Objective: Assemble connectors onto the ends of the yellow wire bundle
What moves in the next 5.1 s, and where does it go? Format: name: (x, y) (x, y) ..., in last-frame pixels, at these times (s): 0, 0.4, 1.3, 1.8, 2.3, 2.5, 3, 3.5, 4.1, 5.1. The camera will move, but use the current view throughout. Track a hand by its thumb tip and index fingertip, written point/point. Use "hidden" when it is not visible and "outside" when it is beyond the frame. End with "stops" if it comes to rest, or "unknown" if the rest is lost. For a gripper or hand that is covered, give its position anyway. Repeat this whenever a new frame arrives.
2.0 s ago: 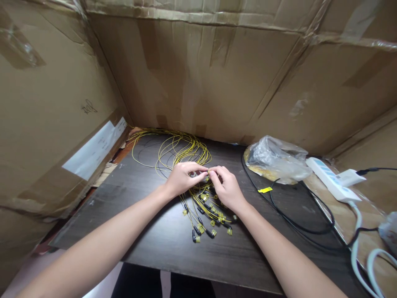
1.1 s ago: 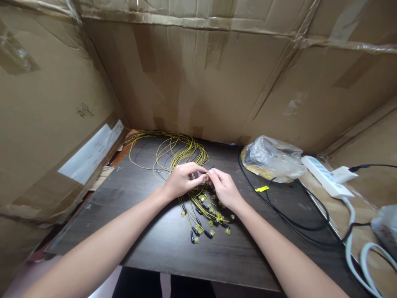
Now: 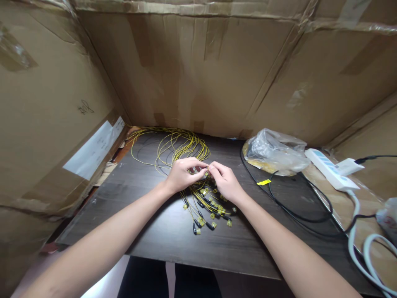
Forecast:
right hand: (209, 166)/(211, 176) (208, 166)/(207, 172) (208, 166)/(208, 174) (207, 167)/(205, 171) (207, 169)/(205, 169) (207, 168)/(205, 170) (209, 166)/(208, 173) (207, 167)/(205, 171) (208, 166)/(207, 171) (208, 166)/(209, 177)

